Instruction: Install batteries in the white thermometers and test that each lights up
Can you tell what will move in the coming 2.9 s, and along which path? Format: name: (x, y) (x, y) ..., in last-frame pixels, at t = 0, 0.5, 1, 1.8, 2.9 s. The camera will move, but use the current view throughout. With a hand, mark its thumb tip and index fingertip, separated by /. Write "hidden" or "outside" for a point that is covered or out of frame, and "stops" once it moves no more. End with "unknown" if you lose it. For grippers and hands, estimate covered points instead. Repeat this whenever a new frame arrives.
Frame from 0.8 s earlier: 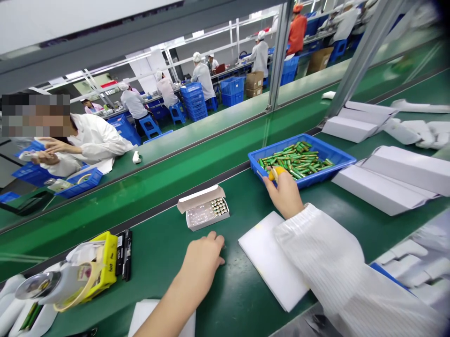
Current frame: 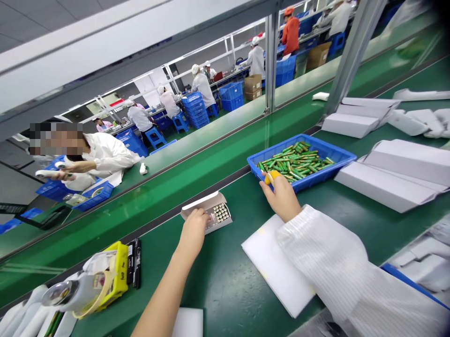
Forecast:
small yellow cutter: (272, 176) (271, 177) (246, 200) (236, 212) (250, 195)
wrapped pack of green batteries: hidden hidden (214, 204) (224, 204) (237, 212)
left hand: (207, 218)/(211, 223) (215, 209)/(217, 209) (211, 203)/(212, 201) (222, 206)/(222, 199) (236, 216)/(237, 212)
right hand: (261, 181)/(263, 182) (261, 182)/(263, 184) (241, 199)/(248, 212) (227, 214)/(235, 226) (245, 188)/(249, 199)

